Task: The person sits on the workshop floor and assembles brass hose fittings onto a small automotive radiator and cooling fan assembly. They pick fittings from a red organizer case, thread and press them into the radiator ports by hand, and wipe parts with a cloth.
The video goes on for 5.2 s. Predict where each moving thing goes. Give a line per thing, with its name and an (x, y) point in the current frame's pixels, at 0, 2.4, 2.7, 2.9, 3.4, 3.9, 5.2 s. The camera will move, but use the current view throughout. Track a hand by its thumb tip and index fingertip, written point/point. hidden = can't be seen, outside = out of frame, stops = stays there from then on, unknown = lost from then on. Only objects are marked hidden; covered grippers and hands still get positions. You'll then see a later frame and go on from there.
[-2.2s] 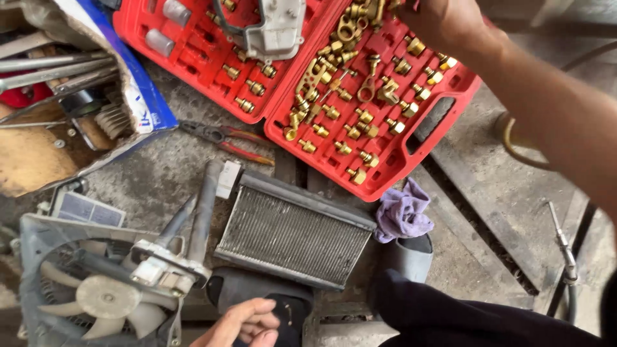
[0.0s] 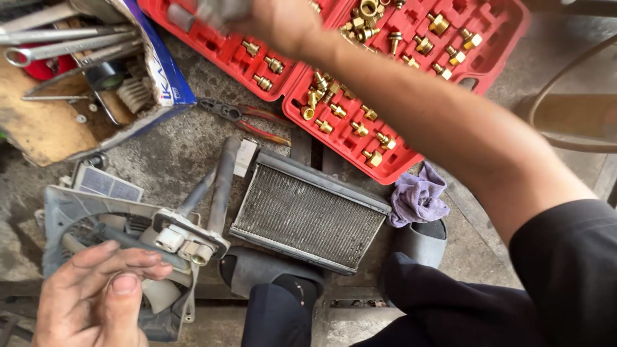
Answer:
white plastic housing: (224, 12) (109, 117) stops
brass fitting with clamp plate: hidden hidden hidden hidden hidden outside (270, 289)
left hand: (124, 272)/(104, 247) (71, 248)/(20, 232) (21, 263)/outside (175, 266)/(127, 240) (226, 279)/(191, 254) (204, 265)/(181, 235) (273, 318)/(247, 289)

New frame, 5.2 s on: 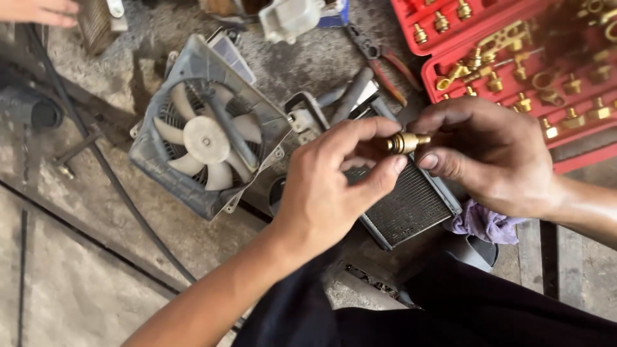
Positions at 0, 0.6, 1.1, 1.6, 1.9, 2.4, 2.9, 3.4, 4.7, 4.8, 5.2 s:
brass fitting with clamp plate: (407, 143) (347, 121) (344, 103) (347, 83) (384, 64) (448, 50) (431, 62) (469, 64) (447, 55) (449, 50) (437, 114)
left hand: (401, 163)/(394, 129) (306, 125)/(295, 95) (349, 123)/(359, 99) (373, 100)/(387, 67) (409, 82)/(425, 52) (409, 71)/(423, 29) (427, 81)/(447, 54) (442, 86)/(448, 58) (430, 81)/(444, 31) (424, 80)/(443, 37) (385, 106)/(425, 72)
right hand: (435, 161)/(423, 128) (352, 118)/(347, 106) (348, 103)/(350, 88) (354, 81)/(348, 71) (394, 63)/(390, 63) (455, 43)/(455, 34) (441, 42)/(432, 38) (486, 46)/(465, 39) (450, 74)/(445, 37) (454, 64)/(447, 28) (453, 120)/(449, 99)

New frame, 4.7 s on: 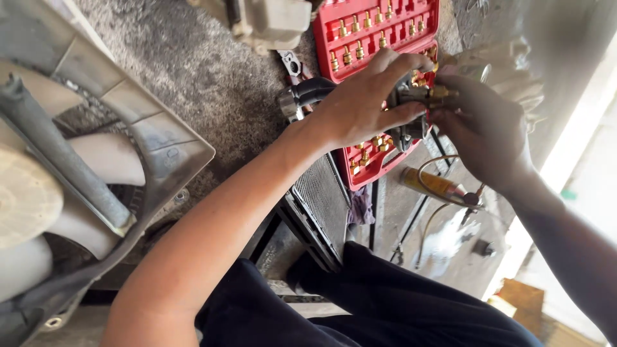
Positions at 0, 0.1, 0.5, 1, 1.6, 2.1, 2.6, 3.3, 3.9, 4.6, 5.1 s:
brass fitting with clamp plate: (439, 94) (443, 91) (490, 166) (513, 252) (445, 228) (427, 213) (396, 198) hidden hidden hidden hidden
purple cloth: (361, 206) (361, 206) (361, 206) (361, 206) (361, 206) (361, 206) (361, 206) (354, 204) (393, 167) (380, 153) (380, 153)
left hand: (423, 115)/(423, 66) (421, 113)/(423, 71) (418, 143)/(406, 101) (348, 176)/(329, 104) (445, 230)/(452, 211) (416, 212)/(403, 189) (388, 188)/(376, 189) (356, 261)/(332, 231) (405, 167)/(401, 159) (277, 328)/(282, 294) (407, 273)/(383, 281)
right hand: (439, 113)/(440, 77) (444, 105)/(447, 70) (517, 178)/(491, 151) (540, 248)/(504, 238) (436, 244)/(443, 223) (440, 228)/(449, 212) (405, 209)/(414, 195) (359, 222)/(358, 206) (412, 153)/(415, 148) outside outside

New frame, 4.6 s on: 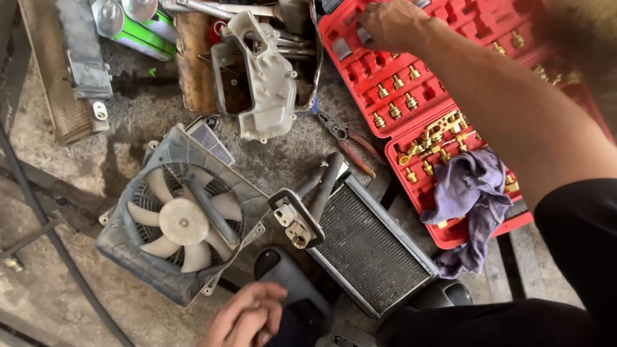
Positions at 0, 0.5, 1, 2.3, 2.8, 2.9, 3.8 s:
small translucent plastic container: (364, 35) (358, 31) (374, 190) (382, 334) (382, 306) (379, 298) outside
left hand: (260, 310)/(279, 298) (306, 294)/(306, 301) (312, 274)/(326, 241) outside/(404, 314) (403, 331)/(371, 270) (398, 324)/(369, 262) outside/(381, 335)
right hand: (366, 48)/(366, 25) (353, 9)/(371, 8) (404, 191)/(389, 168) outside/(397, 323) (420, 333)/(404, 311) (409, 328)/(403, 305) (436, 335)/(459, 310)

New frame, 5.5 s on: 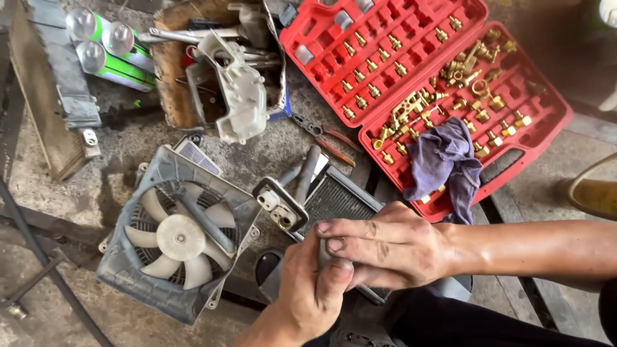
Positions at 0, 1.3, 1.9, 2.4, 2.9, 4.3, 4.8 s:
small translucent plastic container: (330, 253) (328, 42) stops
small translucent plastic container: (343, 20) hidden (326, 10) (398, 170) (398, 233) (388, 263) (378, 258)
small round plastic lid: hidden hidden hidden hidden (409, 232) (399, 261) (419, 250)
right hand: (352, 277)/(336, 240) (342, 20)/(330, 6) (332, 26)/(333, 4) (422, 166)/(391, 150) (438, 260)/(403, 213) (424, 281)/(404, 248) (455, 273)/(447, 249)

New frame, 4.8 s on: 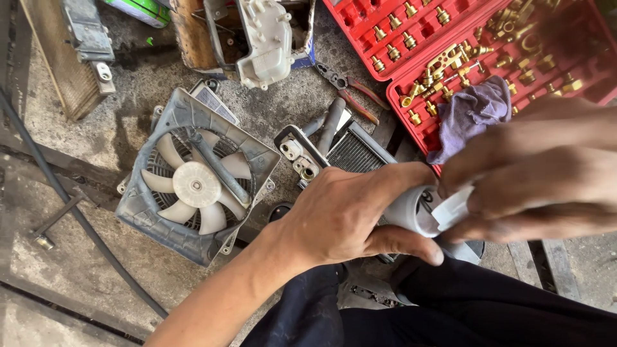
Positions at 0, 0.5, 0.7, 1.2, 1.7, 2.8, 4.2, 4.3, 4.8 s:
brass fitting with clamp plate: hidden hidden hidden hidden hidden hidden (553, 172) (547, 180) (550, 185)
small translucent plastic container: (413, 210) (422, 212) (421, 204) (445, 174) (475, 141) (465, 141) (508, 113) stops
small round plastic lid: (453, 207) (506, 153) (496, 217) (516, 158) (537, 95) stops
black rubber O-ring: hidden (431, 200) (438, 191) (454, 168) hidden hidden (560, 152) (559, 155) (567, 155)
left hand: (433, 263)/(423, 184) (433, 261)/(420, 182) (437, 250)/(421, 173) (461, 219)/(458, 152) (485, 151)/(474, 128) (476, 148)/(461, 127) (553, 157)/(548, 150) (551, 155)/(546, 149) (559, 161)/(553, 145)
right hand: (489, 233)/(485, 208) (503, 153)/(484, 145) (510, 201)/(507, 204) (492, 114)/(491, 99) (509, 128)/(511, 116) (499, 137)/(498, 132) (534, 180)/(548, 158) (528, 187)/(542, 164) (558, 197)/(562, 168)

